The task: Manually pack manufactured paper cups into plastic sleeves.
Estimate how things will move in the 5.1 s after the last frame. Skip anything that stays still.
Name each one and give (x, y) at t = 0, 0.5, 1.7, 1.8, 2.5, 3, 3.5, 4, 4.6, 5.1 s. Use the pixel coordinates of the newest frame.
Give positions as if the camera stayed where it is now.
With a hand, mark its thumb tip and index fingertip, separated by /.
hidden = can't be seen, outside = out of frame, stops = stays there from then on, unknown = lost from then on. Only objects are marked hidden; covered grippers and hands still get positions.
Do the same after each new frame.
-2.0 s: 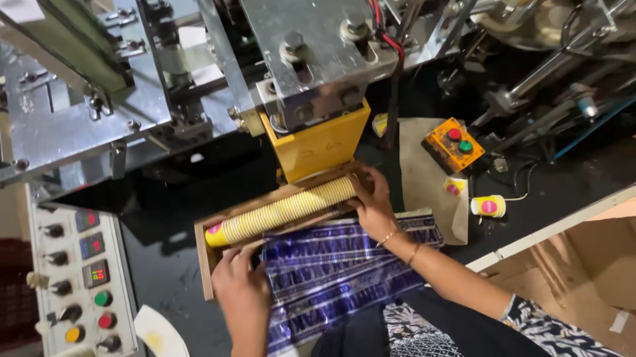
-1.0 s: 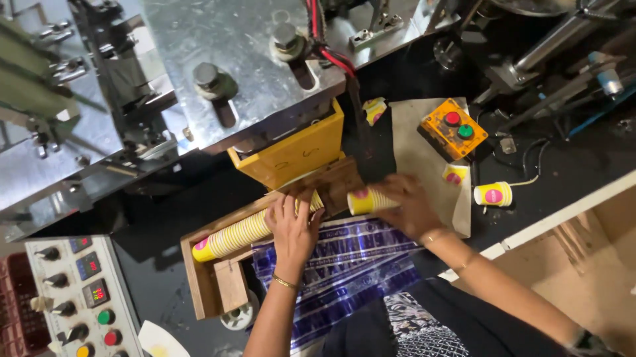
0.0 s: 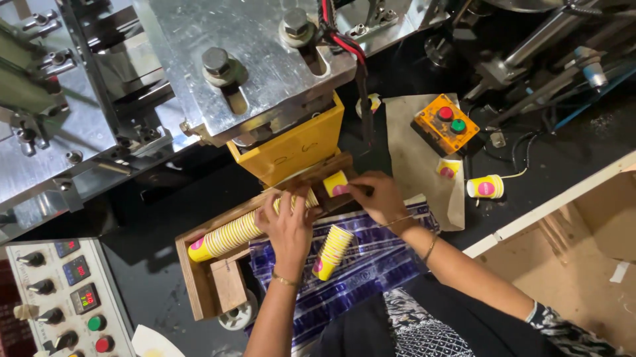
short stack of yellow paper cups: (332, 252) (332, 252) (265, 259) (273, 259) (272, 278) stops
yellow paper cup: (336, 183) (315, 195) hidden hidden hidden hidden hidden hidden hidden hidden
clear plastic sleeve with blue print: (358, 233) (358, 233) (358, 233) (358, 233) (365, 252) (348, 226) (285, 307) (183, 306) (326, 269) (448, 291)
left hand: (318, 209)/(306, 189) (301, 249)/(287, 228) (296, 260)/(308, 239) (289, 271)/(301, 246) (359, 242)/(360, 221) (313, 261)/(323, 244) outside outside (233, 267)/(230, 258) unknown
right hand: (347, 190)/(350, 186) (332, 196)/(330, 191) (391, 258)/(383, 242) (387, 257)/(381, 244) (371, 243)/(361, 234) (338, 258)/(344, 225) (308, 266)/(309, 214) (345, 225)/(341, 222) (409, 304)/(409, 296) (557, 294)/(549, 289)

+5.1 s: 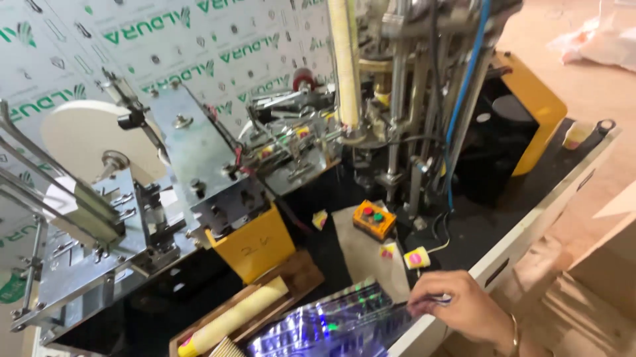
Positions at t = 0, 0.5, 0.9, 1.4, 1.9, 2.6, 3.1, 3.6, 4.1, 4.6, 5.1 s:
clear plastic sleeve with blue print: (363, 332) (402, 356) outside outside outside outside outside (398, 351) (351, 340) (321, 329) (316, 336)
right hand: (425, 307)/(412, 302) (499, 329)/(498, 329) (515, 348)/(517, 348) outside outside outside outside/(447, 352) (434, 312)/(418, 314) (320, 292)/(318, 299) (287, 300)/(291, 309) (321, 306)/(327, 315)

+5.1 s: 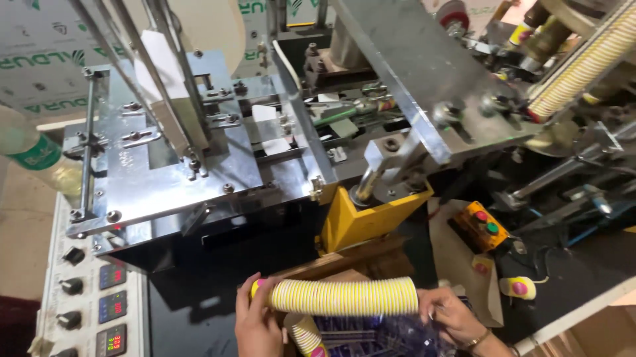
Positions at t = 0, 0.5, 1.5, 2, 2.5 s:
long stack of yellow paper cups: (336, 297) (359, 334) outside hidden hidden
clear plastic sleeve with blue print: (407, 335) (460, 337) outside outside outside
left hand: (270, 309)/(273, 279) (346, 285)/(338, 260) (575, 353)/(553, 323) unknown
right hand: (428, 310)/(428, 319) outside outside outside outside

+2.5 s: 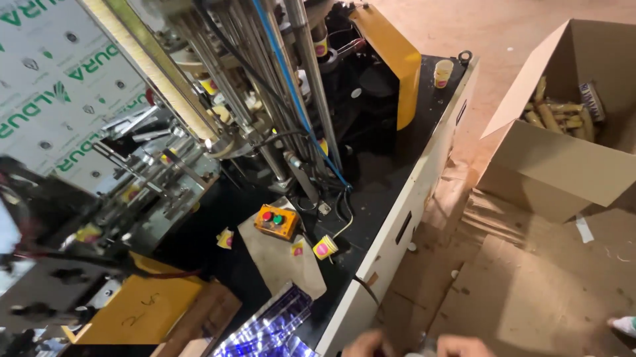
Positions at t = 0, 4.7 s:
left hand: (396, 342)/(385, 341) outside

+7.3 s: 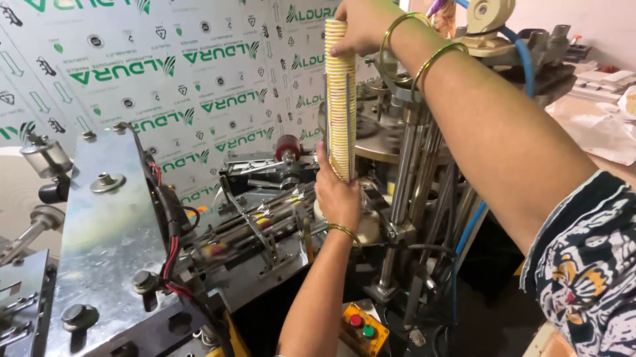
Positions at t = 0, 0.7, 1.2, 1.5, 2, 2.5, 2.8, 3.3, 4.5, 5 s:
tall stack of yellow paper cups: (341, 99) (395, 199) outside outside outside outside outside outside outside outside
left hand: (353, 181)/(317, 145) (335, 268)/(314, 227) outside outside outside outside outside outside outside outside
right hand: (331, 49)/(340, 22) (405, 295)/(400, 225) outside outside outside outside outside outside outside outside

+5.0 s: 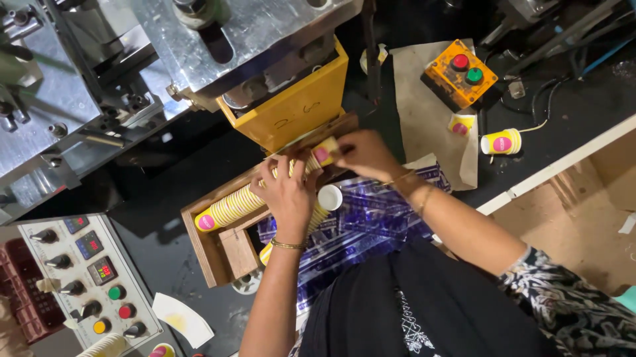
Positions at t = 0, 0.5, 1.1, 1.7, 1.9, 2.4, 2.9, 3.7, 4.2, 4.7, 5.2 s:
medium stack of yellow paper cups: (308, 220) (300, 227) (300, 228) (293, 233) (309, 220) (301, 244) (282, 291) outside stops
yellow paper cup: (326, 152) (353, 182) hidden hidden hidden hidden hidden hidden hidden hidden hidden
yellow paper cup: hidden hidden (323, 163) (348, 161) (347, 185) (335, 198) hidden hidden hidden hidden hidden
clear plastic sleeve with blue print: (373, 210) (373, 210) (373, 210) (373, 210) (373, 210) (373, 210) (373, 210) (377, 228) (338, 241) (227, 280) (352, 333)
left hand: (318, 172)/(305, 155) (293, 256)/(278, 231) (307, 219)/(294, 198) (321, 180)/(303, 160) (296, 219)/(276, 197) (281, 264)/(273, 236) (281, 257)/(294, 224) (375, 250)/(365, 219) (321, 268)/(323, 268) outside (309, 326)/(301, 333)
right hand: (334, 161)/(335, 152) (364, 193)/(368, 183) (332, 165)/(333, 158) (352, 169)/(362, 163) (355, 195)/(358, 188) (337, 208)/(337, 198) (328, 210)/(327, 194) (389, 238)/(391, 232) (327, 239)/(324, 200) (324, 210)/(316, 202) outside/(351, 336)

